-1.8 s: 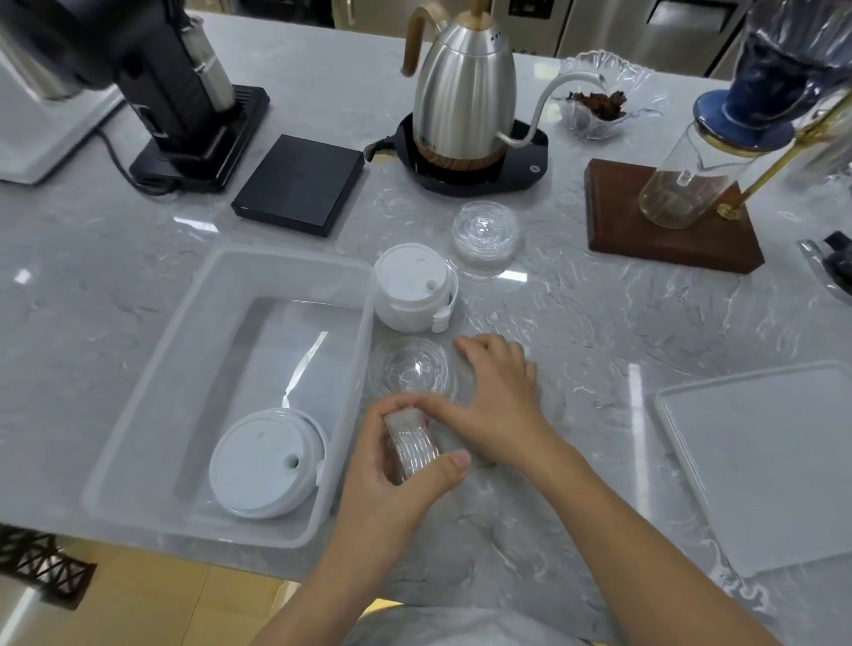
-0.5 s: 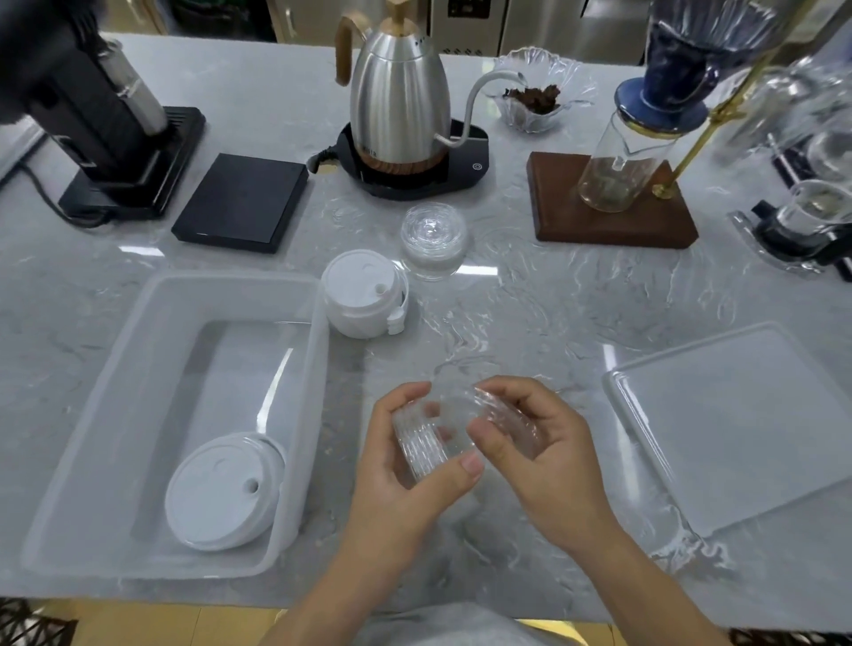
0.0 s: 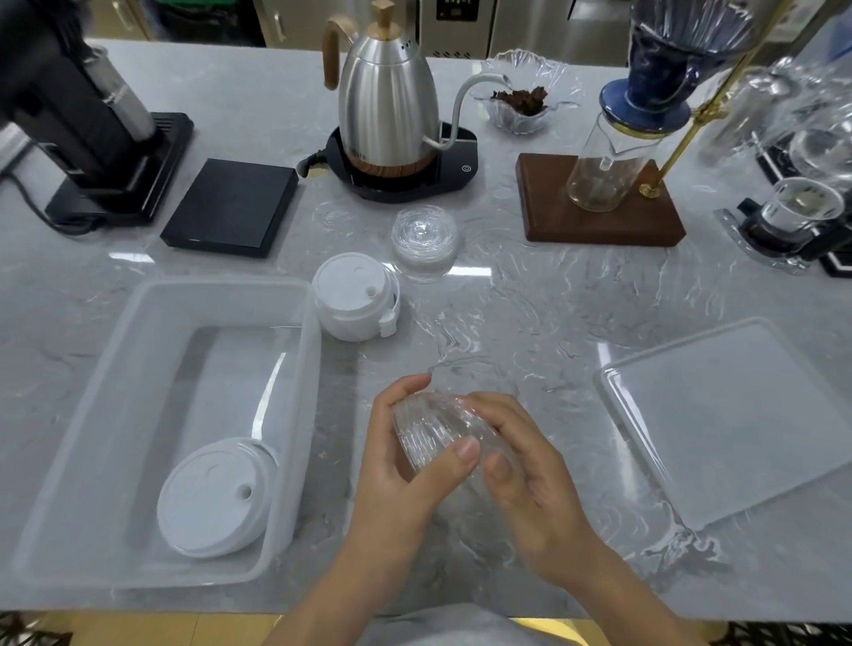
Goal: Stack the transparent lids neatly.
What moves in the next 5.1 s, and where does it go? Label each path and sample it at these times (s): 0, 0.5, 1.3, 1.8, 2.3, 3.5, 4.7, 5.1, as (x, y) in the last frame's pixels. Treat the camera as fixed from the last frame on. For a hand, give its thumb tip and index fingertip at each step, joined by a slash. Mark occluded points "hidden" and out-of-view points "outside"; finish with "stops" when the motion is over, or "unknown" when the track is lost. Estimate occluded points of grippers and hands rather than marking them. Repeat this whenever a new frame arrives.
stack of transparent lids: (429, 433) (426, 460) (434, 457) (431, 455) (433, 461) (464, 443) (455, 448) (457, 448)
single transparent lid: (477, 429) (512, 404) (513, 425) (503, 429) (511, 434) (482, 434) hidden hidden
left hand: (474, 450)/(435, 382) (444, 453)/(435, 387) (462, 443)/(437, 385) (473, 456)/(441, 388) (471, 470)/(443, 397) (504, 490)/(469, 376) (438, 442)/(426, 418) (463, 460)/(437, 414)
right hand: (489, 429)/(451, 390) (535, 382)/(530, 349) (552, 379)/(512, 388) (529, 393)/(514, 432) (510, 405)/(489, 396) (443, 459)/(454, 405) (469, 436)/(467, 407) (477, 440)/(474, 408)

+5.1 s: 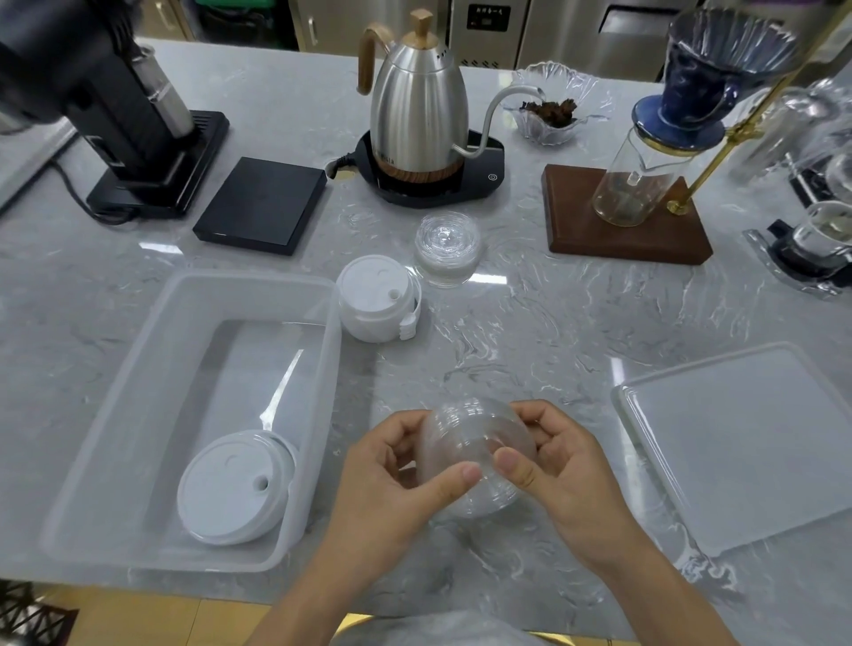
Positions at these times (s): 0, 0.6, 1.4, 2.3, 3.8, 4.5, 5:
stack of transparent lids: (474, 454) (474, 439) (476, 413) (405, 389) (439, 411) (445, 408) (418, 408)
short stack of transparent lids: (449, 244) (449, 244) (449, 244) (449, 244) (496, 363) (461, 384) hidden
left hand: (480, 466)/(455, 419) (472, 461)/(456, 414) (473, 451)/(438, 388) (408, 381)/(410, 338) (460, 396)/(436, 361) (486, 435)/(447, 363) (463, 436)/(424, 356)
right hand: (494, 447)/(492, 416) (487, 451)/(496, 410) (491, 439)/(517, 392) (473, 281)/(487, 260) (482, 360)/(496, 327) (489, 386)/(454, 345) (392, 522)/(421, 332)

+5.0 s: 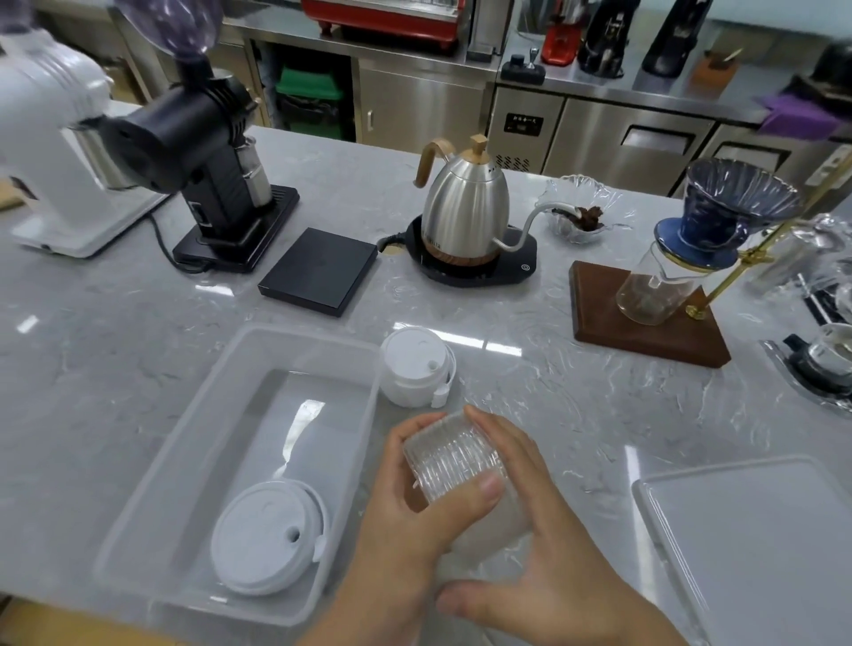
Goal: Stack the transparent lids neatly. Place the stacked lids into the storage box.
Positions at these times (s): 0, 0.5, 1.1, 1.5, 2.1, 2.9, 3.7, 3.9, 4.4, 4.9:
stack of transparent lids: (462, 480) (371, 435) (247, 334) (250, 350) (265, 380) (262, 388) (265, 382) stops
stack of white cup lids: (269, 535) (269, 535) (269, 535) (269, 535) (269, 535) (269, 535) (289, 541) (286, 543) (244, 527) (227, 535)
left hand: (503, 512)/(466, 431) (418, 484)/(385, 380) (219, 364)/(220, 311) (236, 358)/(232, 355) (254, 378)/(259, 378) (235, 397)/(247, 405) (321, 477)/(332, 466) (316, 491)/(332, 474) (283, 501)/(290, 488) (282, 482)/(297, 471)
right hand: (428, 589)/(467, 409) (336, 493)/(389, 390) (262, 376)/(284, 293) (256, 331)/(282, 304) (271, 359)/(293, 361) (280, 362)/(301, 371) (306, 380)/(328, 391) (305, 419)/(317, 442) (298, 420)/(286, 436) (308, 397)/(285, 419)

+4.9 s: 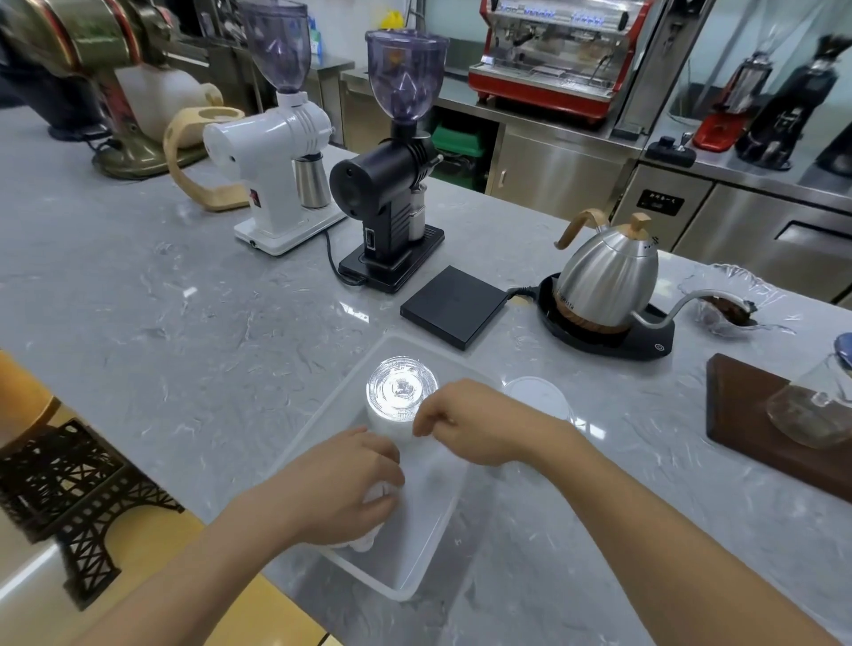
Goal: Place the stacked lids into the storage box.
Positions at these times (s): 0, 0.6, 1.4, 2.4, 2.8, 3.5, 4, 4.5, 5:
stack of white cup lids: (349, 517) (367, 506) stops
stack of white cup lids: (538, 401) (538, 401) (536, 417) (615, 483) (628, 474) (405, 415) (421, 456) (416, 459) (418, 477)
left hand: (403, 486)/(411, 480) (567, 532)/(570, 498) (536, 447)/(523, 411) (614, 496)/(580, 463) (623, 494)/(587, 439) (395, 414)/(390, 403) (415, 442)/(399, 460) (404, 442)/(383, 454) (408, 450)/(359, 496)
right hand: (440, 416)/(413, 430) (633, 399)/(612, 414) (548, 408)/(543, 398) (641, 490)/(633, 456) (657, 489)/(650, 441) (425, 401)/(416, 383) (435, 440)/(443, 436) (431, 439)/(424, 423) (415, 439)/(450, 452)

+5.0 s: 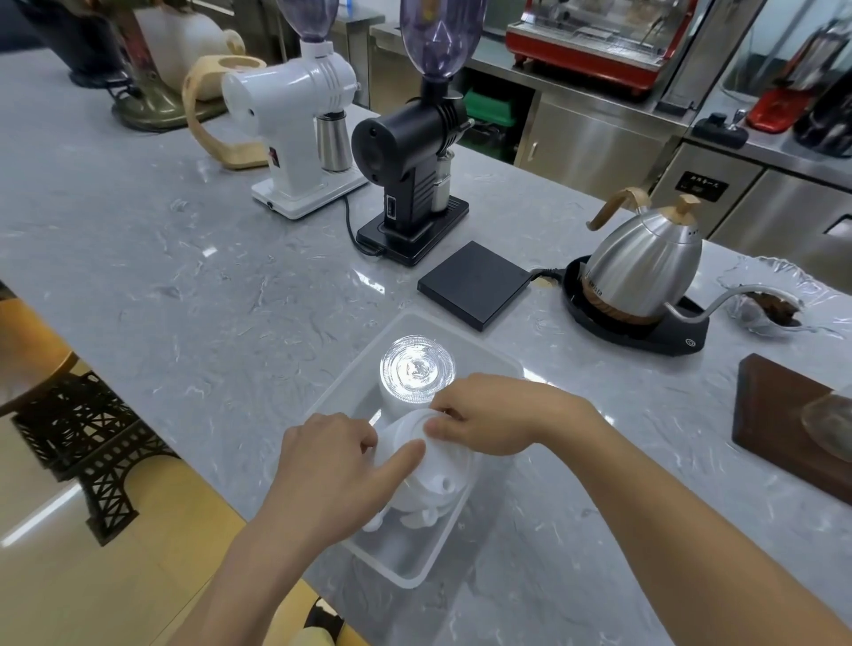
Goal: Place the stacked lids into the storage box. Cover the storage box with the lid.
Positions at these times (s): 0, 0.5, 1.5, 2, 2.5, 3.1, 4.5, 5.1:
translucent rectangular box lid: outside outside outside outside outside outside (791, 452) (589, 343)
left hand: (418, 434)/(365, 474) (424, 423)/(410, 419) (656, 486)/(671, 497) outside outside outside/(826, 609) (639, 387)/(643, 351) (495, 342)/(498, 289)
right hand: (426, 421)/(461, 437) (431, 441)/(435, 402) outside outside outside outside outside (707, 410)/(691, 387)

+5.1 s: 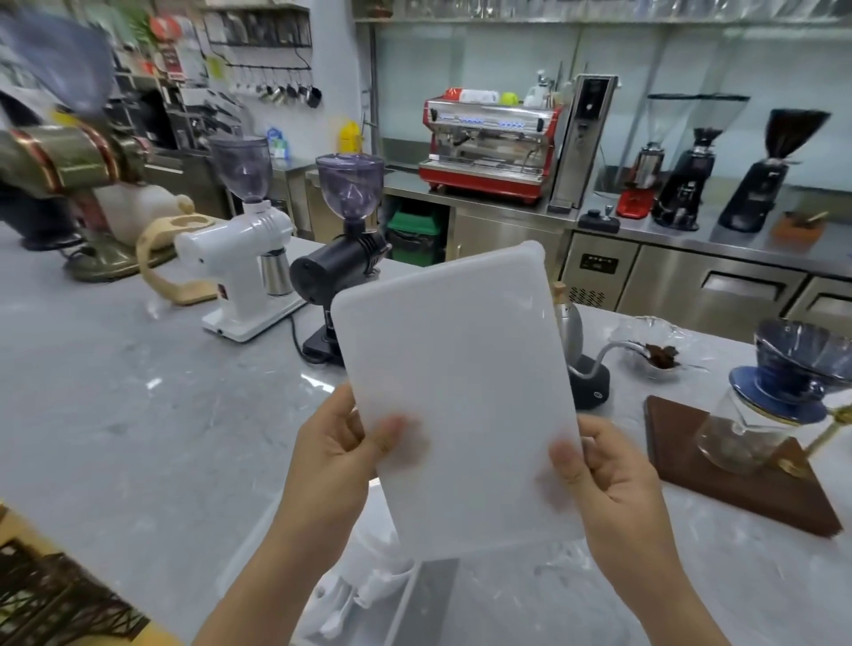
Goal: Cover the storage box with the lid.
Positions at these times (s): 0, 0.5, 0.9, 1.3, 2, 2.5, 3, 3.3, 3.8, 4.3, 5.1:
translucent plastic storage box: (346, 579) (346, 579) (346, 579) (333, 542) (483, 542) (601, 566) (600, 571) (602, 575) (601, 574) (597, 581) (594, 586)
translucent rectangular box lid: (459, 404) (340, 430) (330, 497) (335, 515) (486, 521) (609, 548) (609, 552) (610, 556) (609, 553) (605, 555) (602, 558)
left hand: (403, 416)/(401, 376) (275, 417)/(282, 373) (269, 457)/(296, 433) (275, 475)/(308, 457) (419, 489)/(442, 471) (529, 504)/(550, 478) (529, 510)/(543, 484) (527, 513)/(530, 486) (523, 511)/(527, 487) (525, 522)/(526, 481) (518, 509)/(521, 474)
right hand: (561, 439)/(546, 424) (416, 452)/(427, 418) (375, 554)/(399, 506) (380, 579)/(409, 516) (556, 572)/(560, 518) (677, 613)/(674, 550) (680, 612)/(678, 553) (684, 601)/(680, 550) (686, 587)/(679, 543) (684, 588)/(669, 547) (688, 596)/(674, 550)

